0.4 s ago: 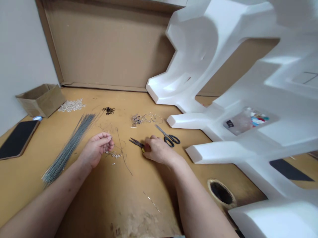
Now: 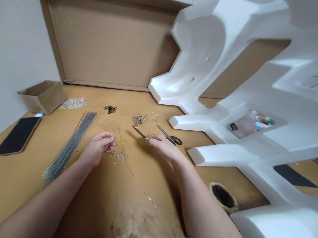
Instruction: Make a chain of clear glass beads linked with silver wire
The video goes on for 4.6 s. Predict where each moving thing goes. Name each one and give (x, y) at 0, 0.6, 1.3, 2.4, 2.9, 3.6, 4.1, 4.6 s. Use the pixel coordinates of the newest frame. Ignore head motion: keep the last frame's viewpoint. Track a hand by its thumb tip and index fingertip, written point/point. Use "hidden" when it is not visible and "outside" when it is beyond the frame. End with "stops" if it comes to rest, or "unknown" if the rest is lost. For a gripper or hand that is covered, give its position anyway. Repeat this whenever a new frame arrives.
yellow-handled needle-nose pliers: (144, 136) (133, 144) (133, 144) (129, 142) (128, 141) (128, 141) (131, 142) (130, 147)
left hand: (116, 137)/(113, 138) (119, 141)/(116, 142) (119, 141)/(116, 143) (113, 143)/(111, 142) (112, 144)/(110, 142) (113, 143)/(111, 141) (115, 137)/(111, 138) (119, 139)/(115, 139)
right hand: (145, 141)/(149, 146) (133, 149)/(143, 151) (132, 149)/(142, 151) (133, 143)/(135, 148) (132, 142)/(133, 146) (134, 140)/(134, 146) (127, 145)/(134, 154) (130, 149)/(140, 157)

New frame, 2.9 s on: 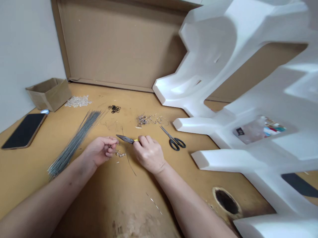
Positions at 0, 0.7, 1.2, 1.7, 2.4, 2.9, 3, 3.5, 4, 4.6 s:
yellow-handled needle-nose pliers: (132, 141) (132, 141) (136, 143) (135, 147) (135, 147) (134, 147) (134, 147) (133, 146) (132, 149) (135, 145)
left hand: (116, 143)/(114, 141) (116, 143)/(115, 141) (119, 137)/(115, 137) (123, 139)/(119, 139) (122, 141)/(119, 141) (120, 142)/(116, 142) (119, 143)/(115, 142) (120, 142)/(115, 142) (111, 132)/(110, 132) (113, 132)/(113, 133)
right hand: (136, 143)/(136, 147) (137, 141)/(138, 147) (132, 145)/(138, 155) (135, 150)/(144, 158) (132, 148)/(140, 160) (130, 148)/(138, 159) (129, 149)/(139, 159) (128, 149)/(144, 157) (128, 153)/(142, 159) (133, 147)/(139, 152)

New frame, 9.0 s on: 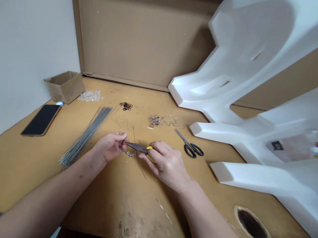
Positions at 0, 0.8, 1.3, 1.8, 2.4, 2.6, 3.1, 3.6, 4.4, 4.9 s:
yellow-handled needle-nose pliers: (144, 149) (148, 159) (152, 169) (166, 143) (155, 143) (163, 147) stops
short silver wire pin: (126, 141) (129, 143) (136, 150) (130, 137) (135, 141) (138, 148) (141, 149) hidden hidden (149, 152)
left hand: (126, 135)/(125, 136) (132, 139)/(127, 139) (138, 151)/(133, 148) (132, 137)/(127, 137) (139, 142)/(133, 142) (141, 145)/(137, 145) (141, 148)/(139, 149) (140, 151)/(142, 160) (139, 150)/(140, 154) (126, 139)/(124, 139)
right hand: (142, 153)/(149, 159) (147, 163)/(156, 171) (148, 173)/(165, 182) (160, 146)/(171, 154) (151, 147)/(155, 153) (138, 150)/(140, 157) (135, 154)/(140, 158) (140, 160)/(144, 159) (141, 158)/(142, 157) (152, 150)/(154, 150)

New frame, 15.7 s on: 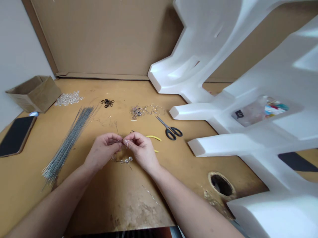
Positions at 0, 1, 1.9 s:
yellow-handled needle-nose pliers: (149, 138) (143, 138) (123, 139)
chain of clear glass beads: (126, 160) (119, 157) (110, 142)
left hand: (123, 144)/(123, 142) (120, 143)/(118, 139) (109, 129)/(106, 127)
right hand: (122, 139)/(125, 142) (149, 148)/(148, 141) (132, 138)/(140, 148)

